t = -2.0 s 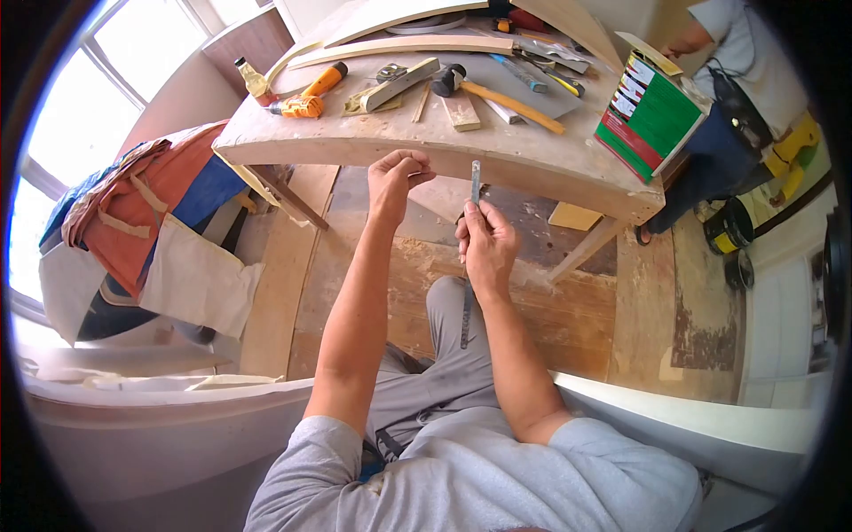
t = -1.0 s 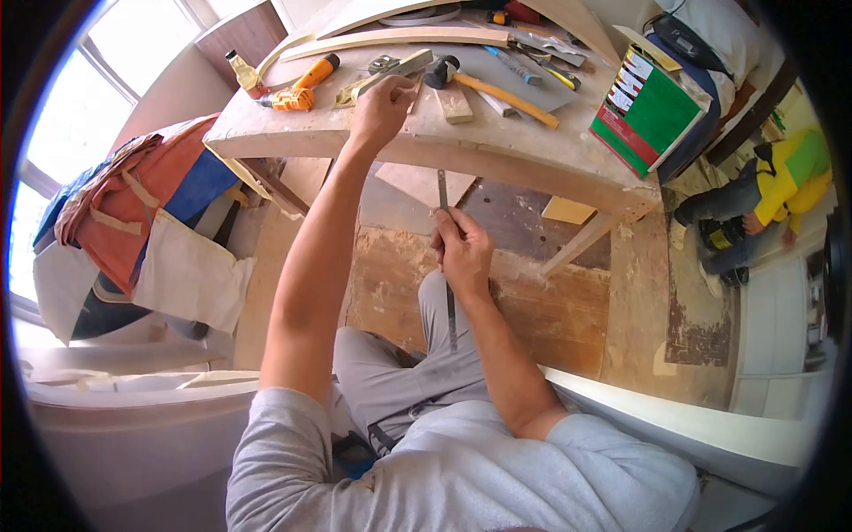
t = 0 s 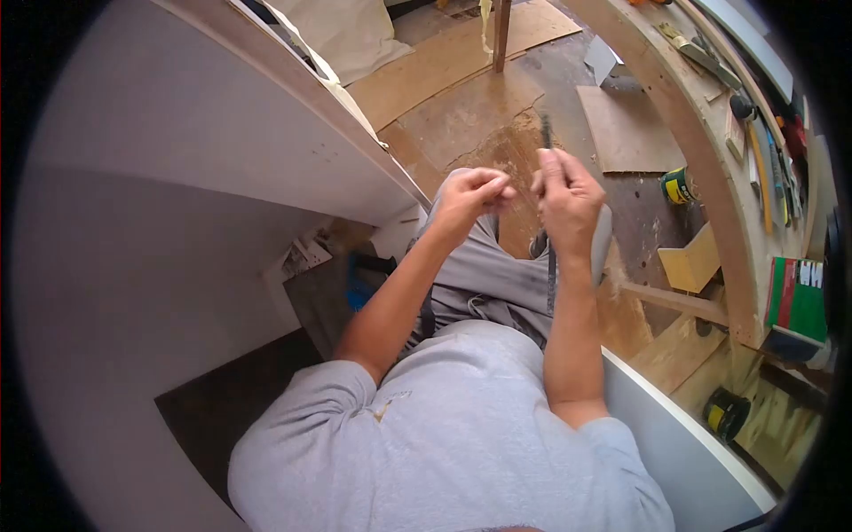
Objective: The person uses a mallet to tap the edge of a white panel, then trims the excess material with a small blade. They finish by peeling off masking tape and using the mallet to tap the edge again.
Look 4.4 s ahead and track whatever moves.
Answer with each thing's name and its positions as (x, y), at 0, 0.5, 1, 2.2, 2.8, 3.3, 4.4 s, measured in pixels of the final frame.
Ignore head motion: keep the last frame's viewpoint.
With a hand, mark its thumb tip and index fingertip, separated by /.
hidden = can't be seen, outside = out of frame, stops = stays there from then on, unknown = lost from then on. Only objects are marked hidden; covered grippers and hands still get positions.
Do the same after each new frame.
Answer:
thin metal hacksaw blade: (550, 219) (428, 201) (414, 184) (406, 179) (405, 178) (396, 165) (405, 174)
left hand: (502, 177)/(507, 176) (404, 170)/(419, 161) (390, 163)/(401, 146) (391, 163)/(398, 160) (388, 162)/(397, 156) (381, 151)/(393, 147) (393, 166)/(407, 164)
right hand: (546, 153)/(534, 159) (416, 184)/(415, 165) (417, 187)/(414, 168) (412, 191)/(412, 182) (413, 189)/(412, 171) (403, 177)/(405, 173) (415, 191)/(413, 180)

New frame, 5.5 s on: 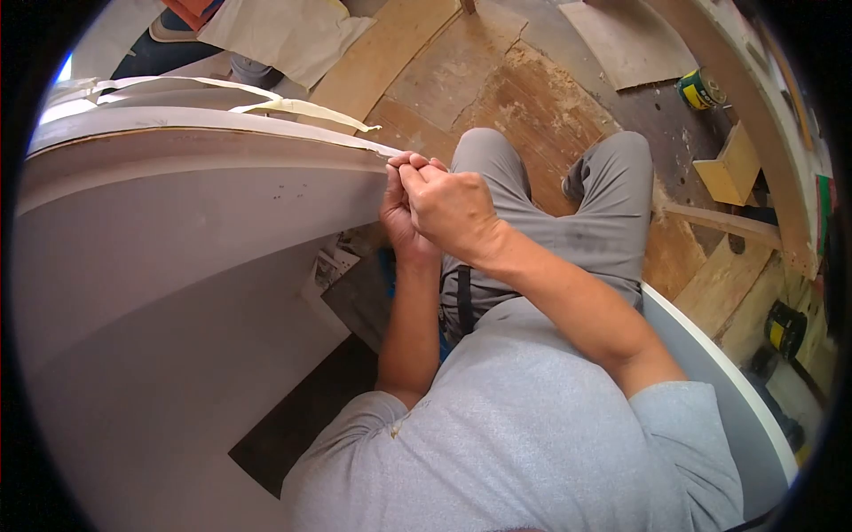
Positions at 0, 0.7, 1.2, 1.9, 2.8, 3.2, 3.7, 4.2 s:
thin metal hacksaw blade: (398, 169) (391, 164) (398, 163) (441, 162) (492, 159) (499, 168) (538, 168) (691, 21)
left hand: (384, 166)/(397, 155) (378, 158)/(386, 142) (376, 155)/(378, 145) (375, 153)/(377, 144) (366, 154)/(364, 142) (375, 151)/(367, 146) (400, 176)/(405, 181) (537, 69)/(535, 70)
right hand: (414, 186)/(411, 176) (406, 180)/(410, 175) (416, 181)/(420, 179) (446, 169)/(451, 169) (480, 152)/(485, 161) (486, 156)/(487, 163) (514, 125)/(514, 139) outside

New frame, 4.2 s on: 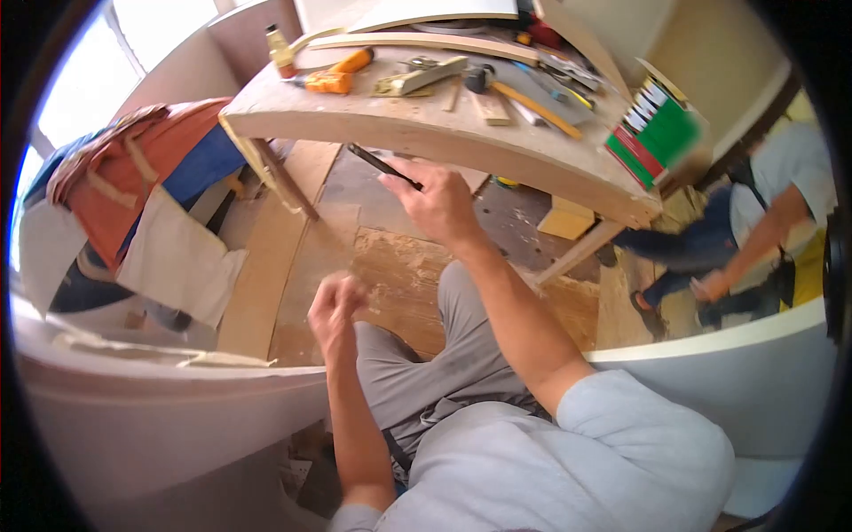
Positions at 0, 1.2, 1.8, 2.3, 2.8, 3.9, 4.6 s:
thin metal hacksaw blade: (406, 180) (336, 356) (329, 378) (306, 349) (307, 352) hidden hidden
left hand: (343, 280)/(345, 279) (324, 304)/(337, 317) (317, 409)/(313, 410) (269, 425)/(258, 429) (271, 425)/(261, 431) (320, 430)/(319, 437) (329, 418)/(324, 416)
right hand: (386, 177)/(391, 163) (342, 354)/(322, 341) (274, 365)/(286, 368) (273, 372)/(282, 367) (267, 372)/(276, 370) (426, 80)/(437, 65) (508, 82)/(517, 75)

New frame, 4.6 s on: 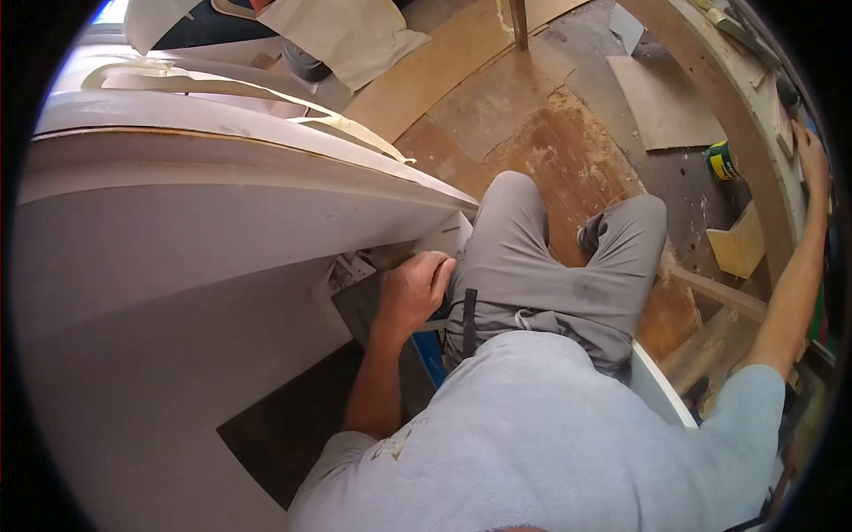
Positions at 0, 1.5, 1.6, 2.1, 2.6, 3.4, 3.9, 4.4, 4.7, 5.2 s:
black rubber mallet with wooden handle: (797, 133) (452, 200) (465, 184) (503, 165) (440, 211) (449, 203) (473, 189) (518, 213) (544, 241) (570, 238)
left hand: (443, 261)/(439, 255) (401, 209)/(403, 197) (404, 208)/(406, 198) (403, 207)/(407, 198) (394, 197)/(401, 184) (394, 207)/(400, 195) (394, 213)/(404, 201) (433, 244)/(435, 231) (463, 243)/(459, 236) (468, 229)/(464, 223)

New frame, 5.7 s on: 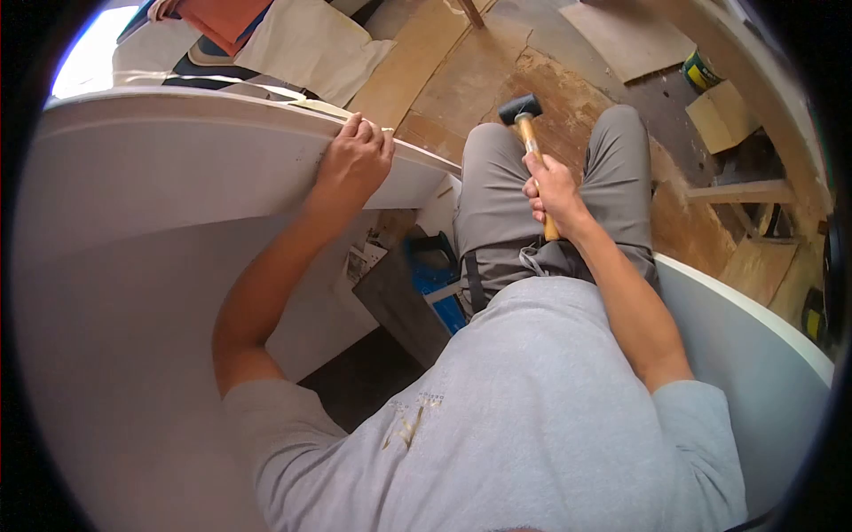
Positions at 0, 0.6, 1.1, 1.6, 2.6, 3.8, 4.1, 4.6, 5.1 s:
black rubber mallet with wooden handle: (534, 154) (433, 143) (463, 108) (425, 137) (424, 155) (444, 114) (439, 113) (419, 141) (428, 120)
left hand: (382, 153)/(385, 132) (355, 161)/(357, 149) (355, 164)/(352, 151) (376, 173)/(376, 153) (378, 154)/(366, 151) (374, 148)/(365, 141) (369, 156)/(366, 146) (370, 158)/(368, 146) (380, 151)/(386, 131)
right hand: (528, 146)/(523, 161) (438, 146)/(431, 135) (457, 124)/(453, 121) (439, 149)/(424, 143) (436, 166)/(434, 162) (452, 125)/(446, 143) (445, 126)/(447, 141) (432, 148)/(443, 159) (436, 131)/(451, 148)

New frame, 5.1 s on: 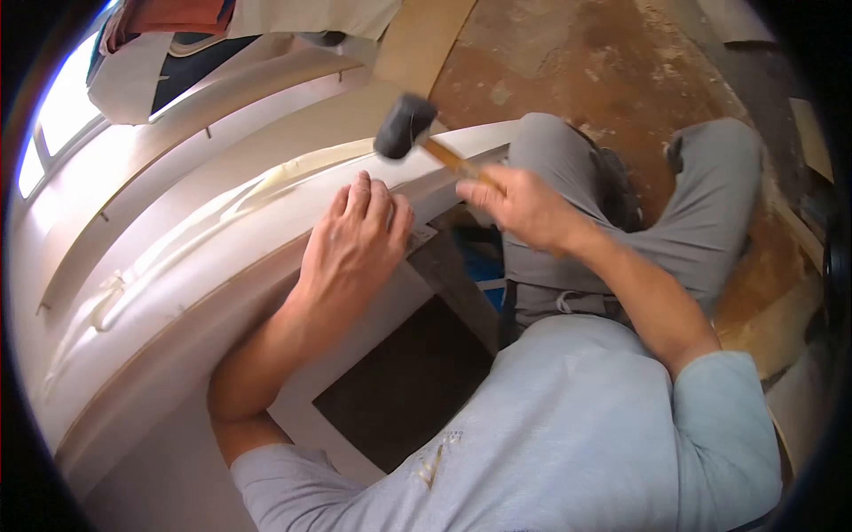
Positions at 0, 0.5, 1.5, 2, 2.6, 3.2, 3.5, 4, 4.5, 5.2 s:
short strip of masking tape: (309, 165) (309, 165) (309, 165) (294, 173) (264, 148) (258, 187) (268, 195) (305, 100) outside outside
left hand: (388, 231)/(392, 200) (415, 209)/(411, 182) (454, 248)/(432, 249) (453, 232)/(447, 223) (458, 186)/(447, 168) (459, 201)/(451, 173) (460, 198)/(446, 171) (476, 175)/(463, 145) (451, 83)/(432, 63) outside

